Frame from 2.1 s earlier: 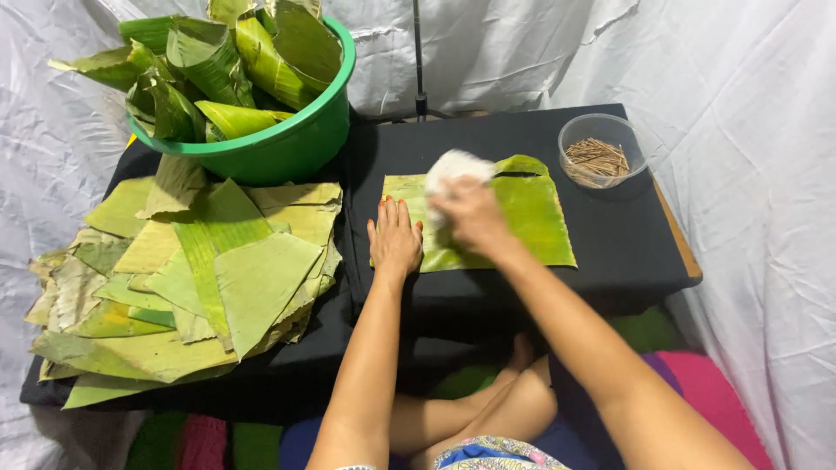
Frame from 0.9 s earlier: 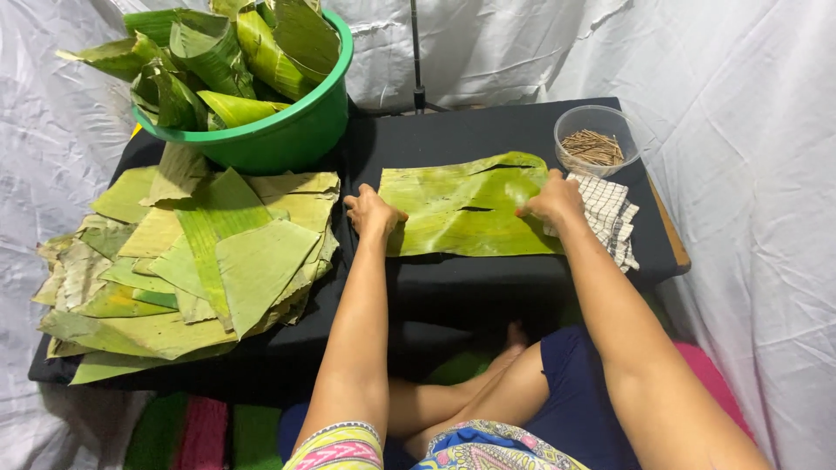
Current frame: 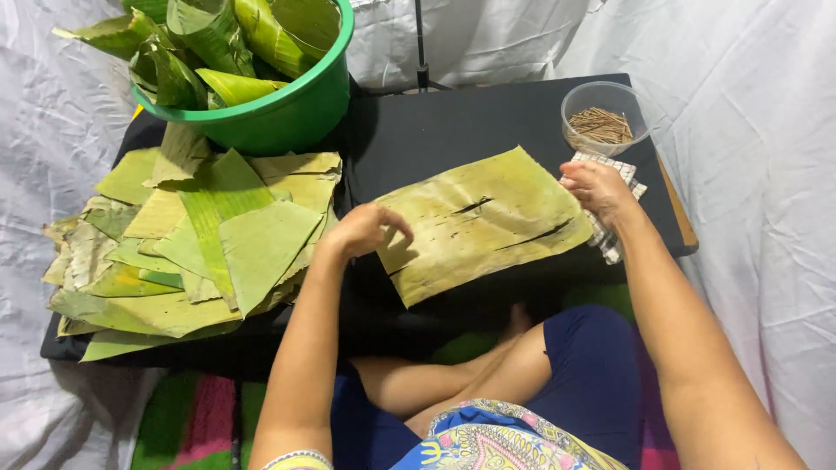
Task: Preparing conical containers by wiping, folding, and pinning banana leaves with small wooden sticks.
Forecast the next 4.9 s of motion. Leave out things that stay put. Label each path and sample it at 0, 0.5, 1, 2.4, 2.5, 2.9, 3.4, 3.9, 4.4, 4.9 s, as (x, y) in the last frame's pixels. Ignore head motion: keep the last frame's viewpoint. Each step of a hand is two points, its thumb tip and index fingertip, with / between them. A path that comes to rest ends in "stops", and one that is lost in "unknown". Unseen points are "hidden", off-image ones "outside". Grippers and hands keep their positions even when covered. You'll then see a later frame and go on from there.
large slit banana leaf: (478, 222) (480, 216) (463, 226) (467, 207) (462, 204) (462, 201) (465, 191) (473, 194) (506, 219) (504, 225)
left hand: (375, 235)/(410, 240) (446, 186)/(440, 164) (431, 179)/(435, 177) (428, 176)/(432, 170) (422, 180)/(426, 173) (414, 203)/(426, 173) (407, 196)/(422, 169) (420, 191)/(423, 176) (417, 198)/(433, 183) (423, 205)/(429, 188)
right hand: (567, 171)/(566, 166) (548, 182)/(541, 165) (552, 189)/(530, 196) (575, 137)/(590, 126) (533, 171)/(542, 151) (495, 179)/(496, 179) (491, 177)/(505, 178) (491, 181)/(519, 138) (529, 196)/(529, 180) (532, 179)/(529, 123)

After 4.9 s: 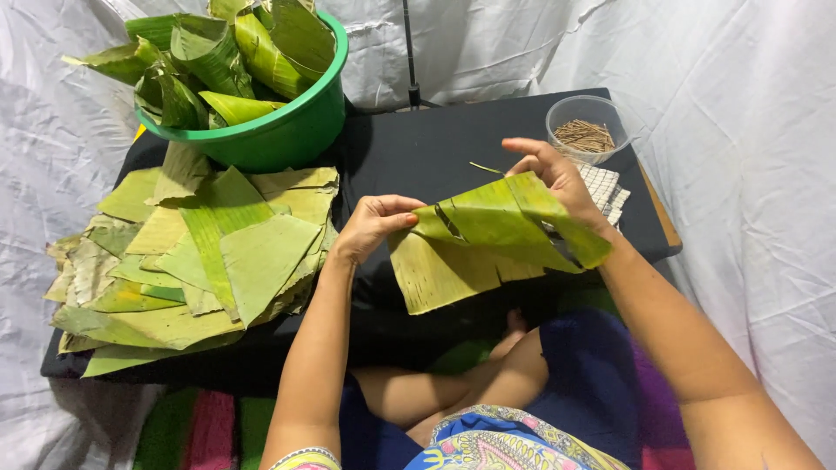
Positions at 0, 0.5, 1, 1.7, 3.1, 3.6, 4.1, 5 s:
large slit banana leaf: (490, 232) (474, 226) (469, 236) (474, 229) (445, 140) (489, 139) (443, 169) (456, 145)
left hand: (415, 218)/(420, 203) (409, 212)/(412, 198) (386, 211)/(397, 195) (402, 221)/(405, 203) (467, 229)/(447, 206) (469, 243)/(472, 205) (466, 194)/(446, 176) (483, 170)/(460, 145)
right hand: (515, 190)/(510, 139) (506, 221)/(501, 211) (514, 203)/(480, 210) (507, 209)/(494, 190) (544, 137)/(518, 122) (483, 189)/(487, 182) (466, 233)/(479, 186) (510, 182)/(508, 162)

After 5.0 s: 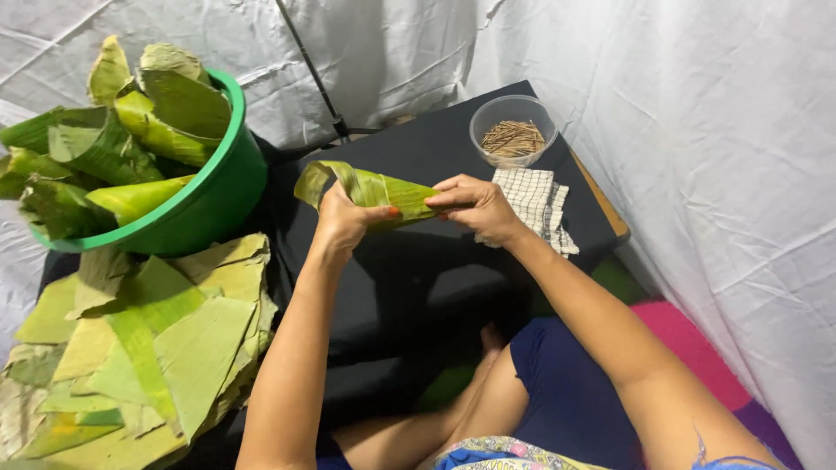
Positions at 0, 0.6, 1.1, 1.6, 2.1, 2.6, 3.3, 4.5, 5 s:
large slit banana leaf: (370, 193) (412, 137) (411, 147) (407, 124) (415, 109) (421, 118) (397, 141) (387, 142) (381, 156)
small wooden stick: hidden hidden hidden hidden hidden hidden (505, 145) (398, 214) (389, 220)
left hand: (403, 213)/(375, 191) (435, 154)/(412, 80) (432, 181)/(452, 156) (415, 147)/(341, 113) (425, 172)/(403, 153) (412, 182)/(388, 149) (388, 184)/(378, 171) (385, 220)/(363, 193) (375, 231)/(353, 205)
right hand: (435, 218)/(426, 200) (479, 159)/(478, 142) (486, 152)/(483, 136) (486, 144)/(487, 130) (431, 215)/(433, 204) (512, 159)/(507, 159) (511, 145)/(508, 142) (401, 222)/(400, 219) (384, 230)/(387, 220)

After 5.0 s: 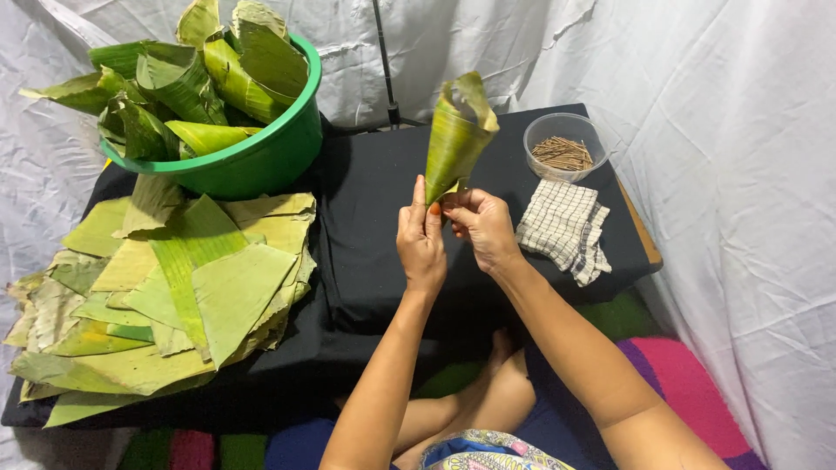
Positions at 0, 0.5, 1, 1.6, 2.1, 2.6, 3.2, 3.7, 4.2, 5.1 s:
large slit banana leaf: (456, 137) (455, 159) (446, 151) (474, 174) (414, 194) (443, 218) (436, 195) (432, 217) (404, 214) (360, 199)
left hand: (437, 207)/(421, 178) (430, 194)/(430, 192) (437, 209)/(422, 188) (427, 244)/(457, 230) (397, 265)/(383, 223) (440, 281)/(403, 221) (396, 249)/(441, 255) (436, 271)/(415, 243) (378, 237)/(396, 237) (260, 193)/(266, 187)
right hand: (441, 209)/(445, 200) (439, 212)/(444, 206) (443, 209)/(451, 203) (468, 191)/(453, 189) (420, 212)/(440, 152) (444, 190)/(433, 162) (503, 141)/(487, 124) (425, 188)/(446, 185) (429, 198)/(425, 185) (396, 196)/(400, 155)

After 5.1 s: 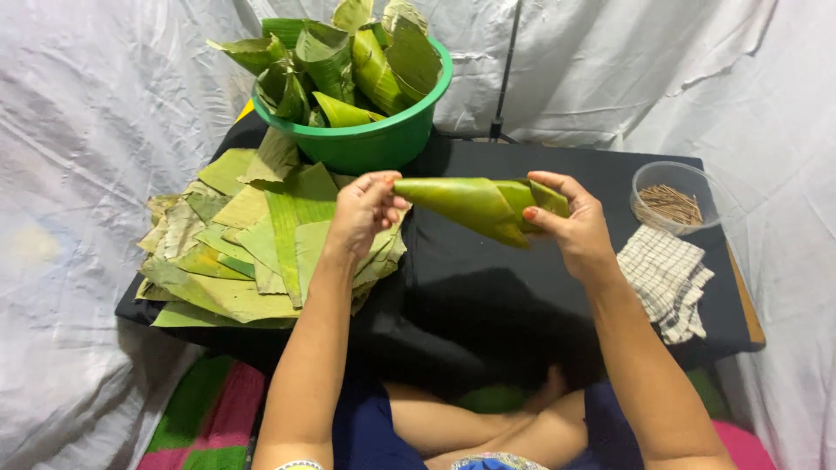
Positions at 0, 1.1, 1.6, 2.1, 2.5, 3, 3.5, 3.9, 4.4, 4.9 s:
large slit banana leaf: (486, 206) (428, 65) (388, 58) (387, 85) (394, 84) stops
bright green leaf cone: (345, 112) (371, 122) (366, 97) (360, 95) (346, 97) (343, 89) stops
triangular banana leaf piece: (313, 248) (313, 248) (313, 248) (313, 248) (313, 248) (313, 248) (325, 247) (316, 252) (325, 266) (330, 277)
long green banana leaf piece: (298, 209) (298, 209) (298, 209) (298, 209) (298, 209) (298, 209) (312, 190) (287, 208) (281, 220) (282, 220)
left hand: (390, 178)/(394, 174) (341, 100)/(314, 76) (375, 70)/(375, 80) (354, 90)/(360, 91) (320, 125)/(335, 102) (288, 223)/(279, 208) (300, 227)/(301, 222) (288, 237)/(273, 225) (284, 255)/(247, 246) (282, 252)/(250, 246)
right hand: (520, 212)/(532, 174) (447, 31)/(447, 0) (395, 41)/(385, 18) (393, 80)/(382, 58) (391, 97)/(379, 71) (352, 229)/(357, 187) (352, 224)/(362, 201) (350, 227)/(362, 192) (365, 250)/(365, 205) (367, 266)/(357, 237)

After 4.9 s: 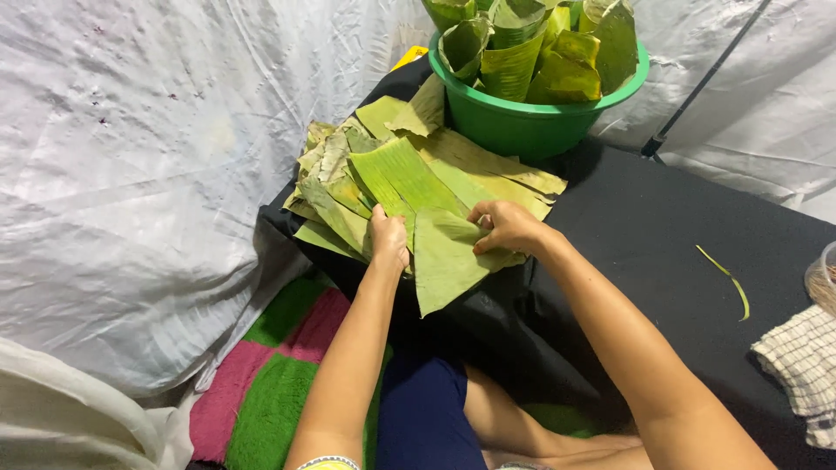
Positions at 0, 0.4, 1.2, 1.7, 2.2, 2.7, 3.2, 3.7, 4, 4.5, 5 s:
white checkered cloth: (801, 369) (801, 369) (801, 369) (801, 369) (801, 369) (801, 369) (801, 369) (795, 353) outside (725, 324) (639, 295)
triangular banana leaf piece: (451, 257) (450, 175) (440, 228) (488, 259) (673, 340) (746, 361) (728, 358) (728, 350) (732, 357) (713, 362) (713, 362)
long green banana leaf piece: (408, 187) (415, 208) (405, 176) (440, 206) (609, 285) (668, 327) (664, 323) (668, 315) stops
left hand: (403, 218)/(373, 203) (399, 219)/(377, 206) (414, 218)/(401, 196) (400, 203)/(385, 190) (539, 264)/(527, 224) (574, 303)/(583, 284) (574, 297)/(579, 286) (653, 297)/(666, 289) (666, 300)/(675, 285) (674, 293)/(664, 291) (641, 346)/(633, 292)
right hand: (477, 255)/(472, 224) (488, 181)/(492, 170) (472, 210)/(485, 195) (522, 251)/(519, 227) (707, 315)/(707, 293) (789, 322)/(793, 311) (807, 321)/(800, 309) outside/(814, 357) outside (812, 351)/(821, 315) (667, 339)/(659, 306)

